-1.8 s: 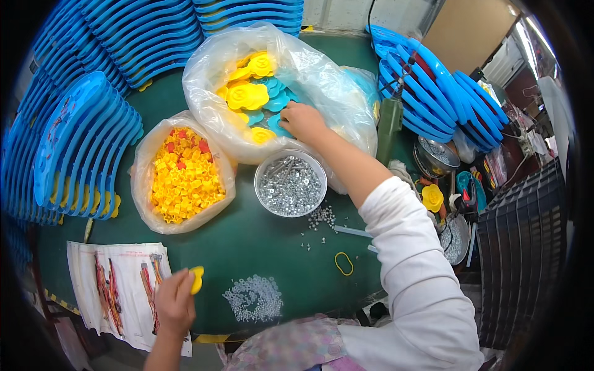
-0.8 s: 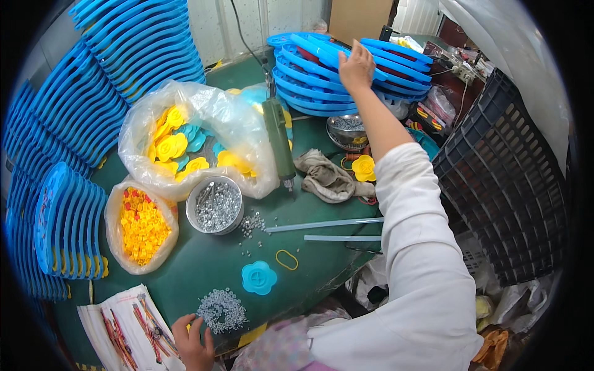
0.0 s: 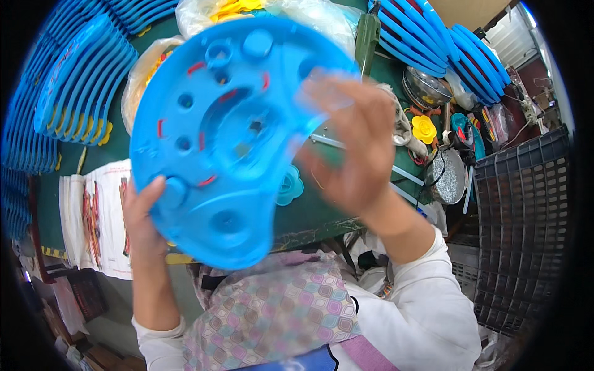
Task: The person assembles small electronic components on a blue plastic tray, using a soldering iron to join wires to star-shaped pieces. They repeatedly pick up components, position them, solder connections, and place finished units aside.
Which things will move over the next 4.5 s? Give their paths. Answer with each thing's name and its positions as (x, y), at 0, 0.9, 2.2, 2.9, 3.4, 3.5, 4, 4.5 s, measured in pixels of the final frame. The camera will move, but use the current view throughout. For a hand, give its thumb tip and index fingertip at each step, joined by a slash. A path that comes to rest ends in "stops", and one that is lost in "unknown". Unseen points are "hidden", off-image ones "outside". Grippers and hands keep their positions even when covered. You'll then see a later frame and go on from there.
blue plastic tray: (232, 139) (226, 175) (207, 174) (207, 174) (207, 174) (207, 174) (209, 173) (203, 164)
yellow plastic star: hidden hidden hidden (192, 139) (225, 189) (224, 191) (215, 176) (215, 176)
red plastic star: hidden hidden hidden (183, 150) (214, 195) (214, 196) (211, 192) (200, 182)
left hand: (158, 177)/(162, 149) (172, 228)/(154, 212) (158, 67)/(161, 63) (189, 159)/(188, 141) (217, 206)/(213, 198) (216, 206)/(213, 198) (209, 205)/(213, 196) (206, 202)/(202, 193)
right hand: (287, 143)/(309, 93) (294, 174)/(299, 154) (190, 98)/(186, 92) (209, 153)/(201, 146) (234, 189)/(229, 182) (231, 190)/(225, 182) (249, 220)/(239, 207) (250, 211)/(245, 203)

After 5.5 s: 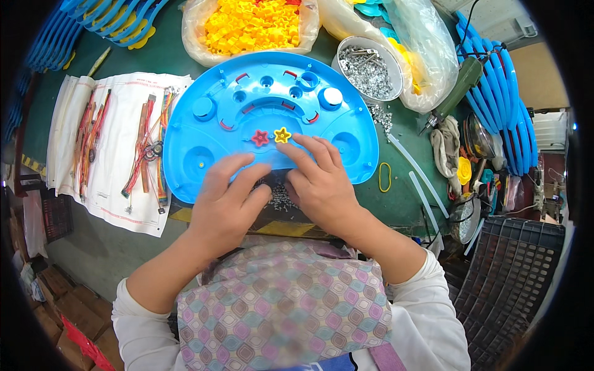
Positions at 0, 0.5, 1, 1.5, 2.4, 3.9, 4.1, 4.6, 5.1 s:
green electric screwdriver: (459, 88) (459, 88) (459, 88) (459, 88) (458, 89) (398, 227) (385, 226) (382, 204) (407, 185)
orange circuit board with wires: (143, 147) (143, 147) (143, 147) (143, 147) (143, 147) (143, 147) (143, 147) (152, 149) (72, 122)
left hand: (259, 199)/(257, 193) (260, 165)/(253, 156) (258, 144)/(260, 139) (256, 144)/(257, 140) (257, 140)/(253, 132) (291, 218)/(289, 210) (279, 216)/(276, 206) (147, 125)/(138, 127) (78, 120)/(84, 123)
right hand: (293, 183)/(296, 181) (295, 159)/(292, 146) (290, 144)/(288, 137) (286, 137)/(288, 133) (463, 86)/(463, 87) (421, 288)/(353, 152) (421, 287)/(340, 141) (420, 266)/(342, 121) (450, 235)/(373, 110)

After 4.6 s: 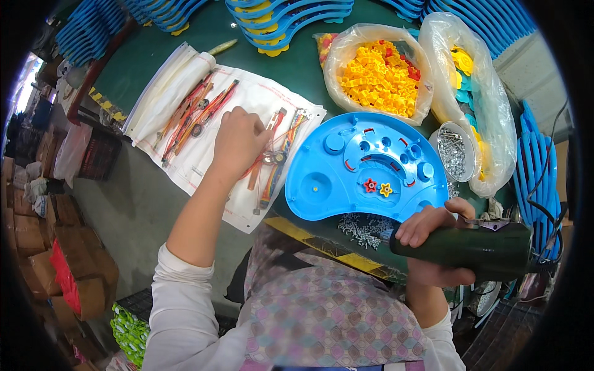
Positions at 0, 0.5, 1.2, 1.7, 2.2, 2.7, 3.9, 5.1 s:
green electric screwdriver: (462, 249) (475, 242) (368, 172) (380, 158) (430, 153) (507, 200) (469, 215) (476, 226)
orange circuit board with wires: (263, 153) (230, 94) (314, 115) (311, 114) (349, 146) (382, 190) stops
left hand: (266, 130)/(255, 128) (236, 95)/(236, 101) (318, 106)/(309, 118) (313, 102)/(312, 113) (344, 154)/(339, 146) (367, 192)/(373, 184) (367, 193)/(372, 186) (363, 197)/(371, 193)
right hand: (471, 291)/(448, 194) (488, 278)/(463, 191) (349, 206)/(334, 184) (363, 181)/(346, 175) (422, 153)/(383, 149) (522, 222)/(492, 158) (485, 266)/(433, 187) (487, 278)/(477, 191)

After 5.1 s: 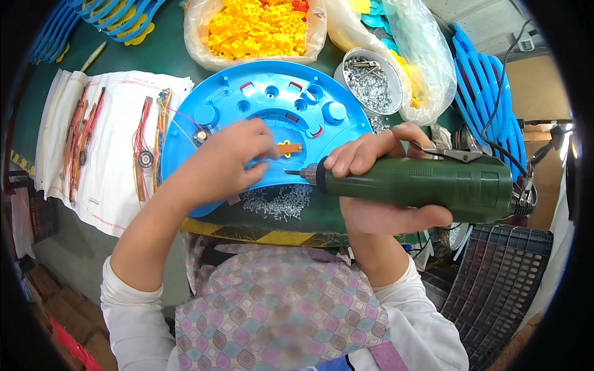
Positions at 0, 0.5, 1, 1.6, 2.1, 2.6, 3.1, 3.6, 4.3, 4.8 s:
green electric screwdriver: (416, 184) (402, 159) (400, 156) (371, 139) (346, 111) (349, 129) (367, 120) (437, 136) (443, 145) (480, 176)
orange circuit board with wires: (280, 149) (276, 148) (276, 147) (256, 148) (251, 148) (251, 148) (262, 150) (284, 145) (289, 151) (287, 150)
left hand: (262, 165)/(269, 157) (266, 157)/(270, 152) (266, 159)/(269, 152) (246, 154)/(246, 149) (226, 144)/(231, 120) (219, 161)/(221, 153) (215, 153)/(211, 142) (295, 101)/(296, 81) (308, 106)/(311, 98) (303, 105)/(310, 91)
right hand: (450, 239)/(408, 125) (433, 223)/(377, 96) (424, 233)/(371, 94) (368, 196)/(300, 84) (347, 175)/(267, 74) (434, 169)/(293, 80) (384, 140)/(323, 72) (475, 170)/(421, 77) (475, 172)/(432, 101) (499, 211)/(484, 131)

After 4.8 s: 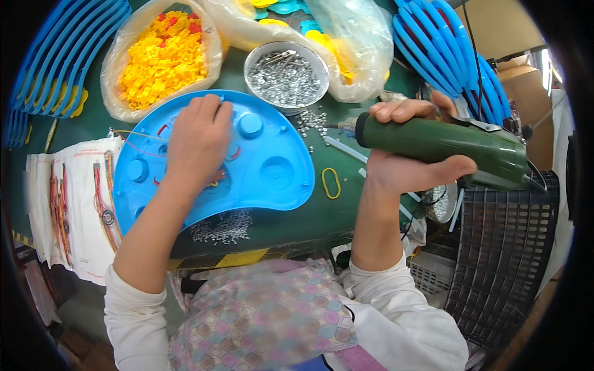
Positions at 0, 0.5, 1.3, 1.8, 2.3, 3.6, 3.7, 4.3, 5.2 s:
blue plastic tray: (209, 160) (209, 160) (209, 160) (209, 160) (209, 160) (191, 164) (192, 164) (193, 166) (186, 168)
green electric screwdriver: (438, 145) (399, 132) (405, 167) (387, 168) (358, 155) (174, 211) (166, 209) (133, 207) (140, 181)
orange circuit board with wires: (213, 178) (192, 182) stops
left hand: (222, 126)/(224, 110) (275, 164)/(278, 150) (276, 186)/(277, 177) (258, 185)/(256, 177) (260, 186)/(258, 177) (142, 221)/(117, 200) (148, 221)/(123, 200) (152, 221)/(131, 197) (147, 220)/(121, 198)
right hand: (475, 183)/(429, 86) (410, 146)/(374, 100) (438, 214)/(380, 111) (401, 204)/(334, 113) (356, 202)/(291, 123) (182, 265)/(147, 134) (168, 262)/(140, 137) (114, 253)/(121, 170) (136, 226)/(122, 136)

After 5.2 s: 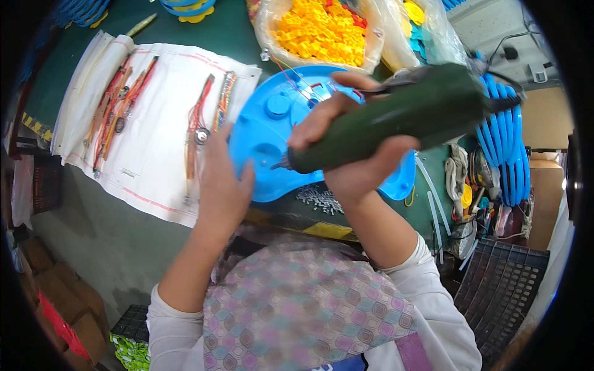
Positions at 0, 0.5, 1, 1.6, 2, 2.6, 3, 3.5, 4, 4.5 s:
blue plastic tray: (317, 130) (330, 124) stops
green electric screwdriver: (388, 121) (432, 193) (418, 190) (441, 199) (448, 198) (465, 152) (437, 130) (479, 139) (483, 133) (486, 130)
orange circuit board with wires: (339, 144) (339, 144) (339, 144) (339, 144) (339, 144) (339, 144) (339, 150) (339, 157) stops
left hand: (244, 160)/(229, 124) (287, 173)/(291, 168) (292, 186)/(298, 180) (302, 193)/(306, 186) (315, 191)/(319, 183) (327, 152)/(333, 142) (314, 148)/(322, 140) (317, 164)/(324, 154) (397, 104)/(400, 103) (388, 120)/(392, 114)
right hand: (425, 152)/(328, 69) (437, 226)/(402, 143) (421, 217)/(380, 140) (456, 240)/(422, 153) (462, 247)/(433, 151) (474, 180)/(416, 98) (423, 137)/(372, 79) (501, 168)/(460, 96) (485, 128)/(466, 104) (490, 131)/(467, 99)

